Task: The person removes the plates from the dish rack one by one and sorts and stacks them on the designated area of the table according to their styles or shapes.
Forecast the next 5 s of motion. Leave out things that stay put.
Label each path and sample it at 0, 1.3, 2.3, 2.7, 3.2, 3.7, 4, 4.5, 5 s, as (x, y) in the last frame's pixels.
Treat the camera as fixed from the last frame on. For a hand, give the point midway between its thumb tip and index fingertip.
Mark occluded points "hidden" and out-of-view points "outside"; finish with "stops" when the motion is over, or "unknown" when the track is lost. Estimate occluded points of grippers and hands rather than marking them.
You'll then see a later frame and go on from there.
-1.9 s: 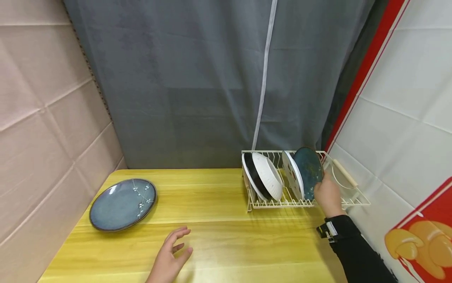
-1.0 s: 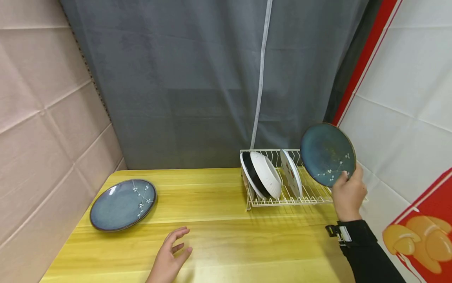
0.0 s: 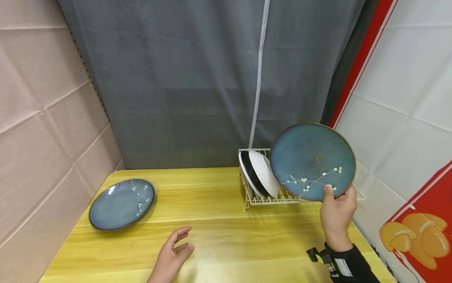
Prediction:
blue plate with white blossoms: (313, 162) (240, 209) (230, 222) (228, 222) (225, 221) (207, 214) (189, 206) (158, 201) (132, 200)
left hand: (194, 239) (205, 227) (203, 231) (201, 231) (197, 231) (182, 229) (166, 224) (140, 222) (118, 223)
right hand: (337, 181) (267, 220) (257, 228) (255, 227) (253, 224) (258, 221) (262, 219) (267, 217) (272, 217)

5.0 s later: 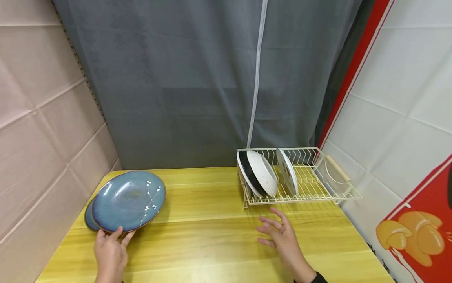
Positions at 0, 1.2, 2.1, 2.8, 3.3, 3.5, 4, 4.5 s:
blue plate with white blossoms: (129, 201) (117, 204) stops
left hand: (114, 224) (100, 228) (102, 228) (151, 223) (183, 231) (186, 233) (194, 238) (192, 239)
right hand: (270, 217) (276, 217) (282, 211) (297, 194) (302, 183) (302, 179) (296, 178) (300, 179)

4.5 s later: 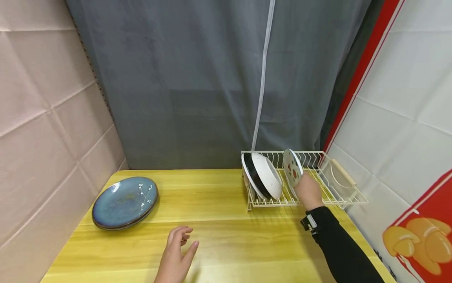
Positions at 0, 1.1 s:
white watermelon-pattern plate: (293, 171) (304, 162)
left hand: (196, 239) (200, 228)
right hand: (305, 182) (324, 178)

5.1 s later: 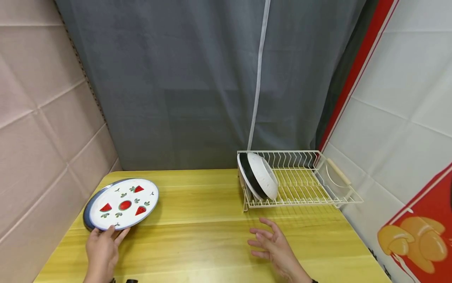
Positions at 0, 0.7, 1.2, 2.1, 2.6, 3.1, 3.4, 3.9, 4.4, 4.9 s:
white watermelon-pattern plate: (124, 204) (115, 206) stops
brown-rimmed petal-pattern plate: (263, 175) (263, 175) (263, 175) (263, 175) (263, 175) (261, 173) (262, 170) (274, 167) (290, 157) (290, 152)
left hand: (107, 224) (105, 229) (118, 235) (159, 234) (187, 241) (190, 243) (191, 244) (188, 244) stops
right hand: (262, 229) (260, 229) (262, 229) (278, 200) (277, 184) (269, 180) (271, 179) (289, 176) (310, 167) (314, 163)

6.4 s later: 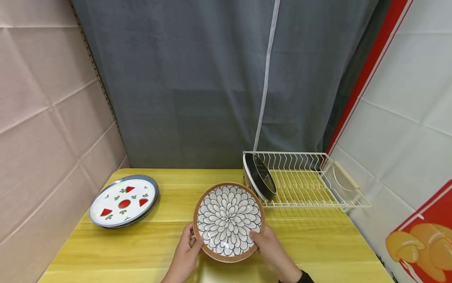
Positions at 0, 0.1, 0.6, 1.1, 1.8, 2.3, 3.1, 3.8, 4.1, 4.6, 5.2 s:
brown-rimmed petal-pattern plate: (229, 222) (228, 223) (225, 225) (207, 209) (206, 198) stops
left hand: (201, 230) (201, 231) (197, 232) (182, 221) (186, 211) (188, 212) (188, 211) (181, 211) (188, 216) (200, 229) (206, 235)
right hand: (250, 229) (250, 231) (246, 233) (251, 228) (254, 229) (256, 231) (255, 231) (260, 224) (265, 217) (274, 196) (267, 184)

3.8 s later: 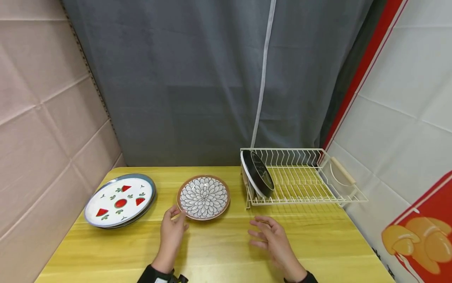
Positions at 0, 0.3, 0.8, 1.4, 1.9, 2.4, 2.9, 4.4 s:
red-rimmed plate with black underside: (258, 173) (258, 173) (258, 173) (258, 173) (258, 169) (262, 162) (269, 158) (277, 157)
left hand: (179, 210) (186, 215) (198, 227) (204, 234) (204, 235) (201, 239) (200, 241) (201, 224)
right hand: (259, 222) (264, 215) (273, 193) (265, 182) (261, 180) (270, 176) (281, 168) (298, 176)

